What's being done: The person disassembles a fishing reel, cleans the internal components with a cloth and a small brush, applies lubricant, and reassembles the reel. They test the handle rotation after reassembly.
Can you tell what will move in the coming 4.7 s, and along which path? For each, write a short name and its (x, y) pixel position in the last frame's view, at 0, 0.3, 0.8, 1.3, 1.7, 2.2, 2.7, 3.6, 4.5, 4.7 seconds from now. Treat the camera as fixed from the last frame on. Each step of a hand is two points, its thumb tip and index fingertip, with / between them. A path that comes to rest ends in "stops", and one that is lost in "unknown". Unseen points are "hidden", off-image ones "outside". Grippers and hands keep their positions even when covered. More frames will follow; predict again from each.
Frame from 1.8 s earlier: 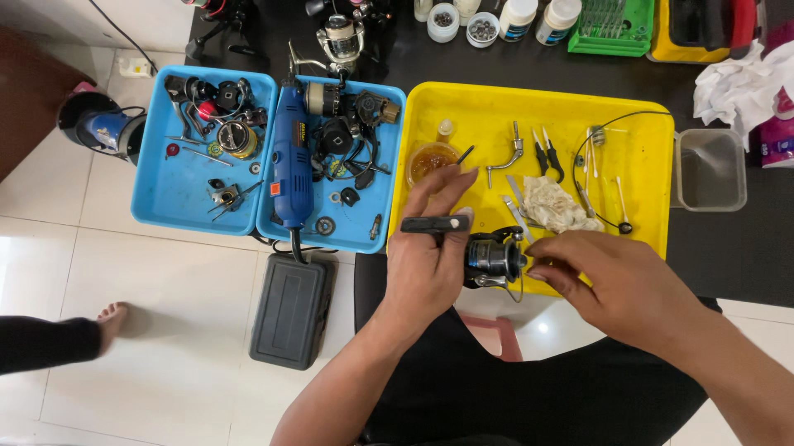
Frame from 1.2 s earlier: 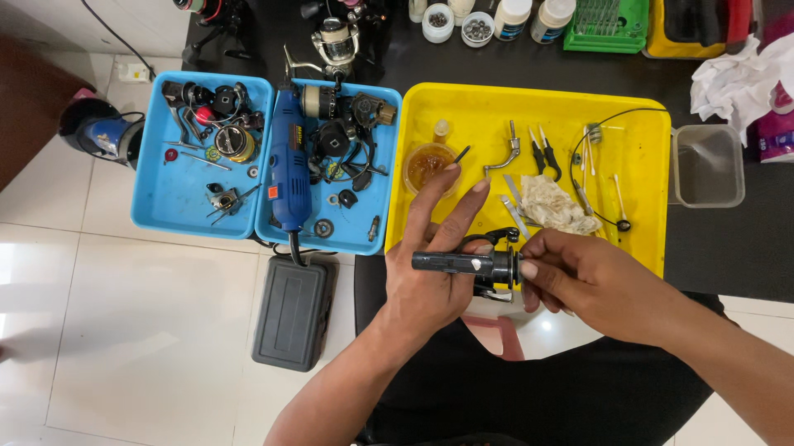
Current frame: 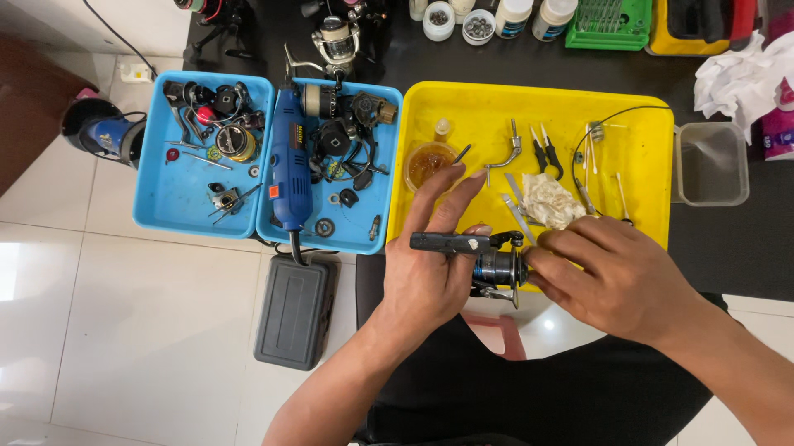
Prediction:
black spinning fishing reel: (486, 266) (486, 270) (470, 285) (470, 289) (412, 266) (388, 257) (484, 254) (502, 265) (508, 266) (506, 260)
left hand: (479, 224)/(479, 179) (481, 231)/(482, 184) (458, 248)/(460, 205) (447, 253)/(461, 217) (374, 236)/(394, 224) (350, 238)/(369, 219) (477, 214)/(484, 195) (506, 229)/(513, 189) (517, 231)/(522, 186) (509, 221)/(515, 182)
right hand: (531, 270)/(534, 256) (521, 274)/(530, 305) (507, 309)/(509, 284) (507, 317)/(510, 285) (519, 290)/(520, 275) (515, 257)/(511, 248) (524, 262)/(523, 253) (533, 279)/(537, 281) (535, 259)/(546, 301) (537, 279)/(537, 254)

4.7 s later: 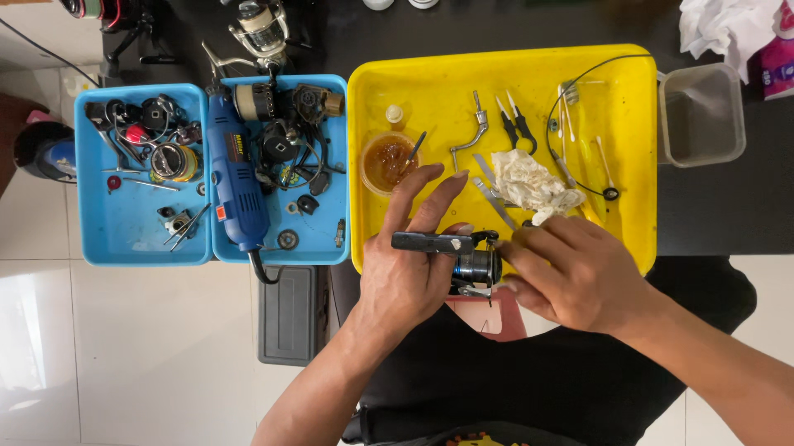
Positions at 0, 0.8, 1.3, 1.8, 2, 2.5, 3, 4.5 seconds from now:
black spinning fishing reel: (466, 265) (469, 262) (469, 262) (468, 251) (467, 250) (472, 247) stops
left hand: (462, 224)/(464, 178) (470, 225)/(468, 170) (468, 226)/(466, 169) (469, 213)/(467, 158) (470, 213)/(468, 159) (473, 209)/(475, 155) (482, 210)/(484, 152) (472, 201)/(471, 144)
right hand: (504, 280)/(504, 249) (509, 264)/(508, 251) (503, 284)/(511, 252) (501, 266)/(507, 237) (502, 252)/(501, 277) (507, 233)/(516, 276) (516, 240)/(523, 265) (513, 255)/(519, 242)

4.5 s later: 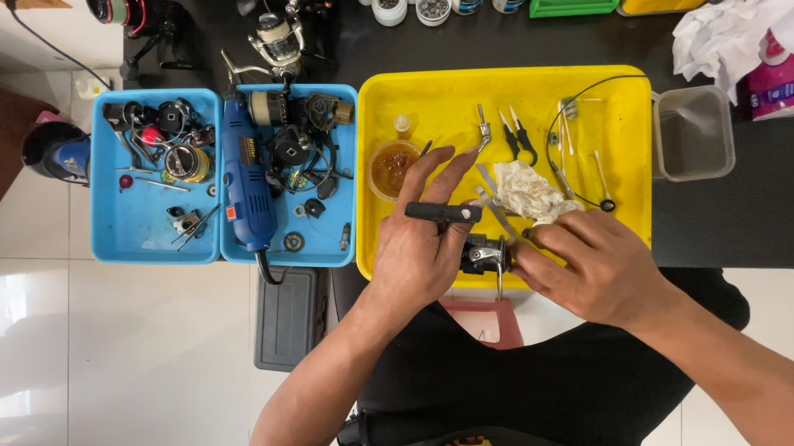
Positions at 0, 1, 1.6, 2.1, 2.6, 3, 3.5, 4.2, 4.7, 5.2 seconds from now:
black spinning fishing reel: (478, 254) (475, 251) (477, 254) (476, 252) (478, 253) (479, 251) (478, 248) (470, 247) (473, 236) (475, 242)
left hand: (474, 205)/(474, 153) (467, 202)/(472, 148) (470, 207)/(475, 148) (472, 196)/(471, 142) (477, 197)/(477, 142) (477, 194)/(476, 140) (476, 193)/(475, 139) (473, 183)/(477, 137) (470, 182)/(475, 127) (483, 199)/(473, 136)
right hand: (511, 260)/(518, 247) (506, 260)/(522, 242) (516, 250)/(522, 245) (513, 257)/(521, 243) (519, 254)/(523, 244) (521, 268)/(516, 235) (511, 270)/(514, 235) (488, 273)/(495, 226) (496, 261)/(501, 219) (505, 235)/(511, 251)

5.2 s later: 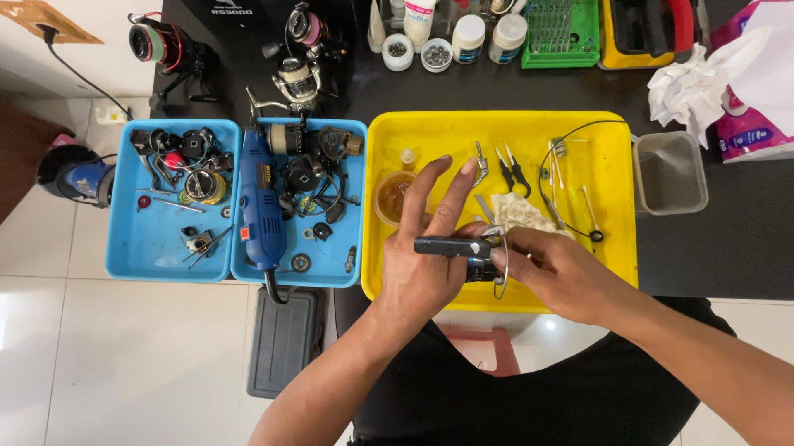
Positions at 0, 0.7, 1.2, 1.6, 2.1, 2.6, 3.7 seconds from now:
black spinning fishing reel: (474, 260) (474, 258) (467, 274) (459, 284) (461, 282) (465, 277) (445, 253)
left hand: (482, 220)/(474, 164) (477, 216)/(465, 159) (468, 236)/(454, 183) (451, 236)/(439, 185) (460, 236)/(449, 184) (439, 248)/(420, 195) (453, 261)/(441, 201)
right hand: (501, 256)/(507, 272) (495, 253)/(512, 271) (496, 284)/(493, 267) (482, 302)/(485, 273) (480, 300)/(492, 278) (496, 316)/(494, 240) (449, 261)/(447, 216)

